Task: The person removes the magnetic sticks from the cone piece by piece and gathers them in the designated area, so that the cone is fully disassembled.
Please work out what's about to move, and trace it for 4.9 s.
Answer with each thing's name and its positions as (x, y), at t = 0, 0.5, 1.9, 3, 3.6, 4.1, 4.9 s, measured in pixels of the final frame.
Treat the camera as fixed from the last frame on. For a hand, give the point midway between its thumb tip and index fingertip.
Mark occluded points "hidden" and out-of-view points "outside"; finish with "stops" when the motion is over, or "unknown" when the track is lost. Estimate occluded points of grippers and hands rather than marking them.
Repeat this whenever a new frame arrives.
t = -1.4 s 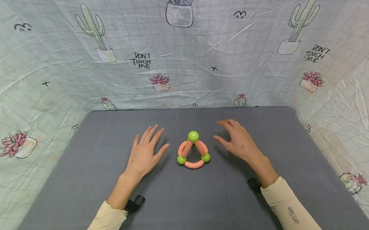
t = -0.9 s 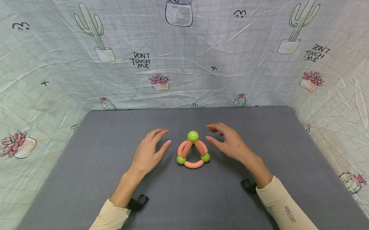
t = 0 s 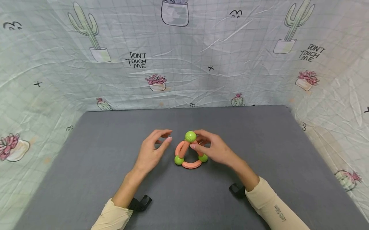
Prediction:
green magnetic ball: (190, 137) (190, 137) (190, 136) (190, 136) (190, 135) (187, 135) (177, 133)
left hand: (171, 136) (176, 134) (188, 137) (192, 137) (192, 136) (189, 134) (177, 132)

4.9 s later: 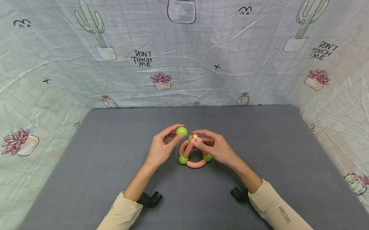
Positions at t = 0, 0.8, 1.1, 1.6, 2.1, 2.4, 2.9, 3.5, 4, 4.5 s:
green magnetic ball: (182, 132) (175, 131) (171, 131) (163, 130) (157, 129) (154, 129) (149, 130) (146, 133) stops
left hand: (182, 131) (175, 130) (172, 130) (162, 129) (157, 129) (154, 130) (148, 131) (144, 134) stops

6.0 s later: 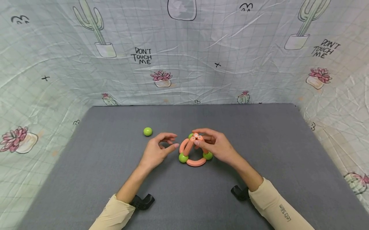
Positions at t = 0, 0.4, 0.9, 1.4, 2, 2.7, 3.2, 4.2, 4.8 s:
straight salmon magnetic stick: (189, 147) (189, 147) (189, 147) (189, 147) (186, 147) (183, 145) (182, 147) (169, 153) (167, 155)
left hand: (176, 141) (181, 143) (186, 148) (188, 150) (186, 149) (185, 145) (183, 143) (166, 153) (164, 156)

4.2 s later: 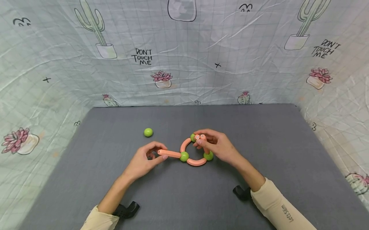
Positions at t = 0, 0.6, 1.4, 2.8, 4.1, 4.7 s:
left hand: (166, 154) (165, 157) (168, 161) (183, 140) (195, 136) (196, 137)

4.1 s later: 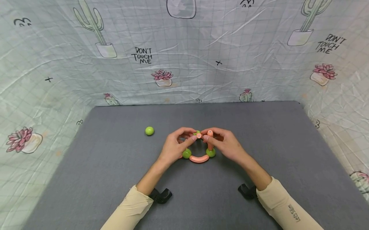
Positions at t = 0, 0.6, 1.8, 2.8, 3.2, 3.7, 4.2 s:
straight salmon magnetic stick: (210, 141) (211, 140) (212, 140) (215, 140) (216, 141) (220, 142) (223, 145)
straight salmon magnetic stick: (199, 135) (199, 136) (199, 143) (199, 147) (199, 147) (197, 145) (195, 144)
left hand: (196, 135) (197, 136) (199, 144) (199, 153) (199, 153) (197, 152) (195, 151)
right hand: (201, 136) (202, 136) (203, 137) (209, 138) (212, 139) (216, 140) (221, 145)

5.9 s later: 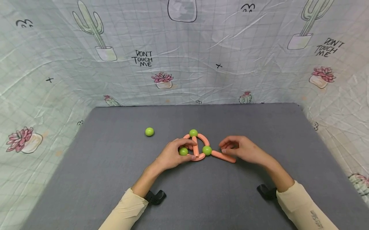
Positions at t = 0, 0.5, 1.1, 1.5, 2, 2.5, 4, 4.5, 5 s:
right hand: (220, 151) (212, 143) (203, 138) (198, 136) (194, 134) stops

